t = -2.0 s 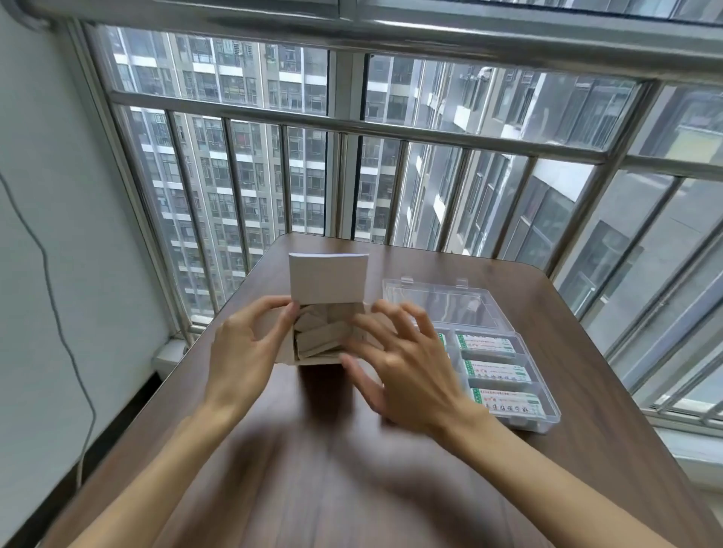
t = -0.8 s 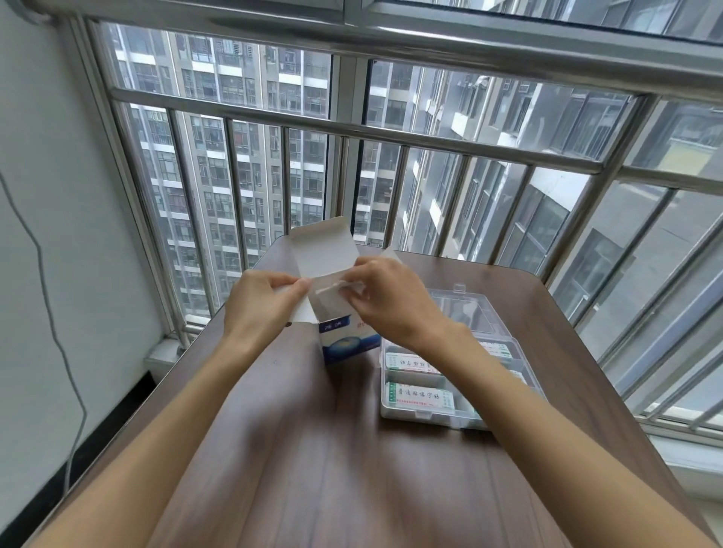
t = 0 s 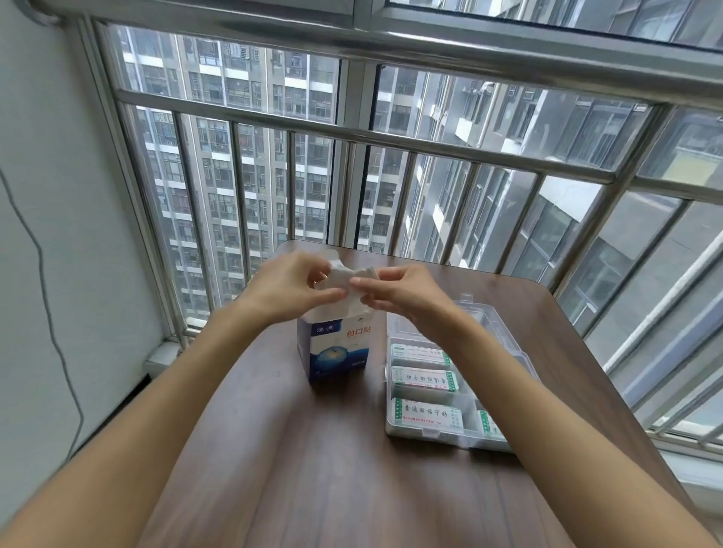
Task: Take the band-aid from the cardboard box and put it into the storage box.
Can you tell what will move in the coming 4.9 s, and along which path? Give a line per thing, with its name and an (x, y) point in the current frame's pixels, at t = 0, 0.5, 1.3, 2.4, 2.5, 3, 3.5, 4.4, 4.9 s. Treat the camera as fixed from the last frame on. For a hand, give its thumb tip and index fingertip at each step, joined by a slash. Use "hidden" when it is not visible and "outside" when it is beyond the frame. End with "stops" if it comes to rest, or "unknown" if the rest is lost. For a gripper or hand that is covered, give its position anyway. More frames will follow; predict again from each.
blue and white cardboard box: (334, 334) (335, 327) (336, 327) (336, 327) (336, 327) (336, 327) (336, 327) (336, 318) (336, 320)
bunch of green-white band-aids: (348, 278) (391, 272) (482, 356) (497, 390) stops
left hand: (349, 290)/(338, 282) (341, 292)/(332, 297) (473, 340)/(472, 349) (495, 382)/(492, 376) (495, 384)/(494, 378) (490, 386)/(493, 380) (489, 381)/(493, 375) (305, 327)/(323, 293) (309, 334)/(318, 287)
right hand: (352, 282)/(351, 281) (411, 267)/(408, 267) (516, 347)/(497, 307) (508, 387)/(500, 378) (509, 378)/(503, 373) (517, 389)/(535, 385) (523, 380)/(542, 396) (361, 342)/(363, 346) (335, 336)/(341, 333)

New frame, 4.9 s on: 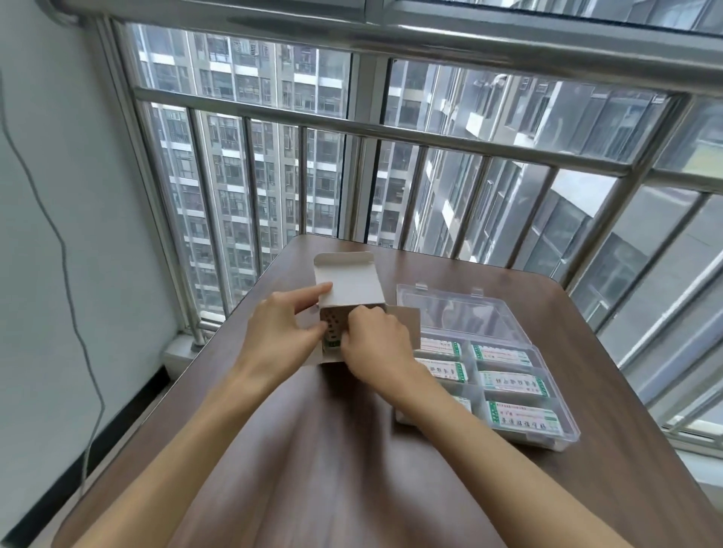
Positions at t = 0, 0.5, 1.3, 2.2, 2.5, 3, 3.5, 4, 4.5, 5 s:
bunch of green-white band-aids: hidden hidden (384, 276) (499, 325) (498, 336) (487, 283) (453, 317) (448, 333) (443, 344) (444, 345)
left hand: (323, 324)/(331, 279) (327, 311)/(334, 274) (315, 270)/(316, 249) (475, 339)/(480, 316) (475, 356)/(492, 325) (451, 272)/(457, 276) (430, 311)/(438, 298) (421, 315)/(431, 313) (424, 336)/(425, 331) (424, 338)/(421, 338)
right hand: (347, 326)/(353, 324) (333, 332)/(342, 330) (382, 288)/(372, 297) (489, 340)/(479, 337) (489, 350)/(483, 341) (487, 284)/(471, 273) (453, 318)/(447, 308) (449, 327)/(445, 320) (451, 328)/(452, 329) (454, 339)/(465, 343)

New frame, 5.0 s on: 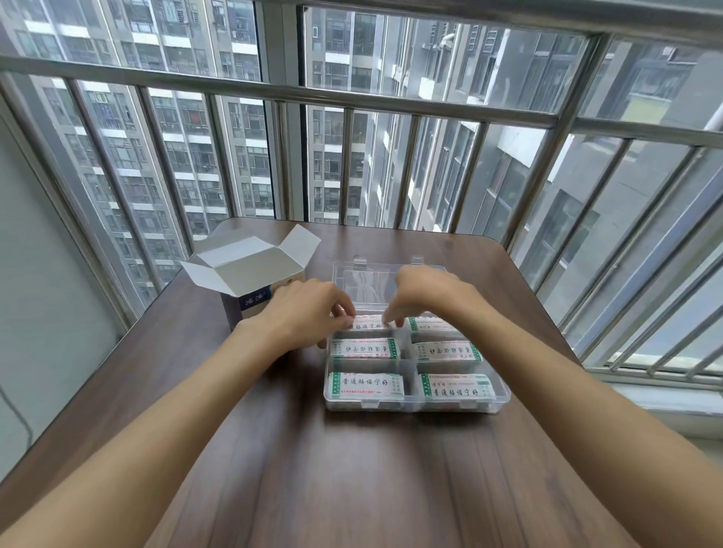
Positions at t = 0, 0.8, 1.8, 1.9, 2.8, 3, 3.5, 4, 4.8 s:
blue and white cardboard box: (255, 286) (255, 286) (250, 284) (255, 315) (253, 313) (252, 304) (255, 317) stops
bunch of green-white band-aids: hidden hidden hidden hidden hidden hidden (248, 267) (318, 259) (448, 284)
left hand: (355, 316)/(353, 317) (355, 313)/(353, 312) (222, 271)/(221, 257) (225, 290)/(229, 283) (219, 284)/(217, 275) (219, 274)/(219, 271) (229, 266)/(221, 280) (311, 248)/(312, 250) (439, 287)/(442, 277)
right hand: (388, 314)/(398, 316) (371, 321)/(379, 318) (288, 316)/(292, 324) (291, 346)/(289, 353) (261, 352)/(253, 348) (259, 335)/(257, 342) (248, 273)/(251, 284) (304, 250)/(304, 274) (463, 269)/(468, 249)

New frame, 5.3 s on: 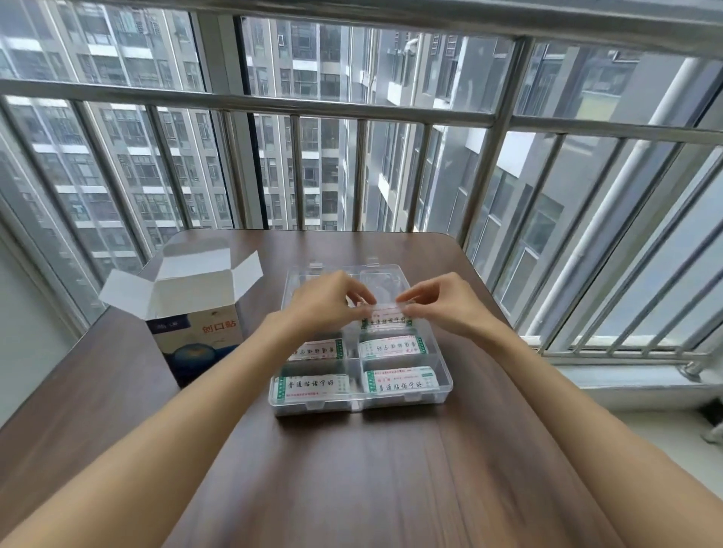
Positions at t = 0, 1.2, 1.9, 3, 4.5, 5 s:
blue and white cardboard box: (198, 323) (198, 323) (184, 292) (200, 318) (207, 310) (207, 310)
green-white wrapped band-aid: hidden hidden hidden hidden (394, 320) (399, 377)
left hand: (376, 308)/(377, 303) (361, 291)/(366, 287) (119, 308)/(106, 255) (158, 300)/(167, 292) (379, 314)/(380, 300) (391, 364)/(382, 360)
right hand: (398, 311)/(395, 301) (403, 287)/(412, 292) (215, 332)/(206, 337) (155, 368)/(179, 381) (403, 324)/(396, 309) (413, 369)/(404, 362)

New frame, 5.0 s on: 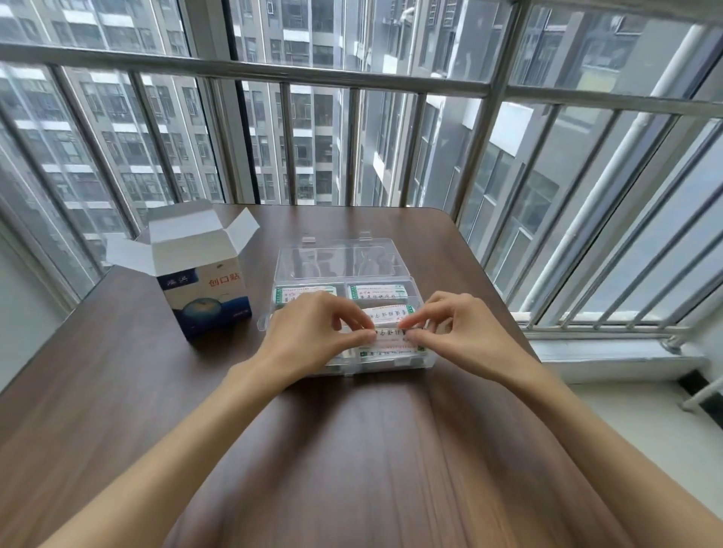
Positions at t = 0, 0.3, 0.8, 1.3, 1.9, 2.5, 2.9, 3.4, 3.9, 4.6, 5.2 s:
blue and white cardboard box: (200, 279) (200, 279) (200, 279) (200, 279) (217, 275) (216, 263) (179, 278) (155, 276) stops
green-white wrapped band-aid: hidden hidden hidden hidden hidden hidden (224, 249) (292, 311) (303, 349) (309, 356) (310, 354)
left hand: (382, 330)/(374, 326) (380, 335)/(374, 330) (358, 292)/(349, 287) (146, 241)/(142, 266) (163, 260)/(175, 245) (152, 218)/(161, 259) (130, 233)/(89, 248) (285, 311)/(287, 299) (289, 341)/(287, 339) (300, 336)/(298, 336) (270, 292)/(259, 310)
right hand: (404, 335)/(396, 329) (409, 332)/(401, 324) (411, 306)/(409, 306) (243, 279)/(233, 261) (267, 322)/(253, 305) (240, 289)/(227, 287) (249, 233)/(239, 234) (313, 310)/(311, 303) (317, 343)/(322, 337) (323, 326)/(332, 315) (364, 267)/(387, 290)

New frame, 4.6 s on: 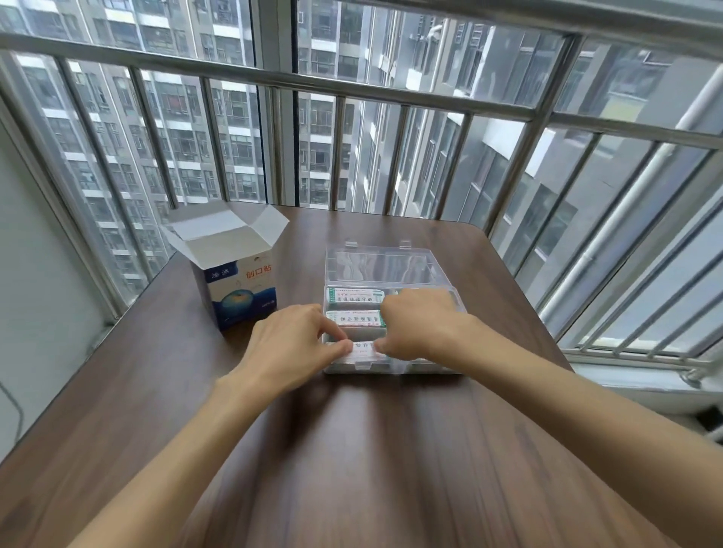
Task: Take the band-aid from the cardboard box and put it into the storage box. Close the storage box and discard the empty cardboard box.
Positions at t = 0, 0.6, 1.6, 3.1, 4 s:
clear plastic storage box: (391, 316) (391, 316) (391, 316) (389, 325) (398, 329)
left hand: (358, 333)/(353, 333) (334, 290)/(322, 307) (446, 296)/(436, 294) (315, 232)/(332, 244) (376, 354)/(383, 316)
right hand: (378, 326)/(385, 316) (420, 274)/(439, 297) (466, 321)/(479, 337) (444, 251)/(436, 246) (433, 337)/(425, 327)

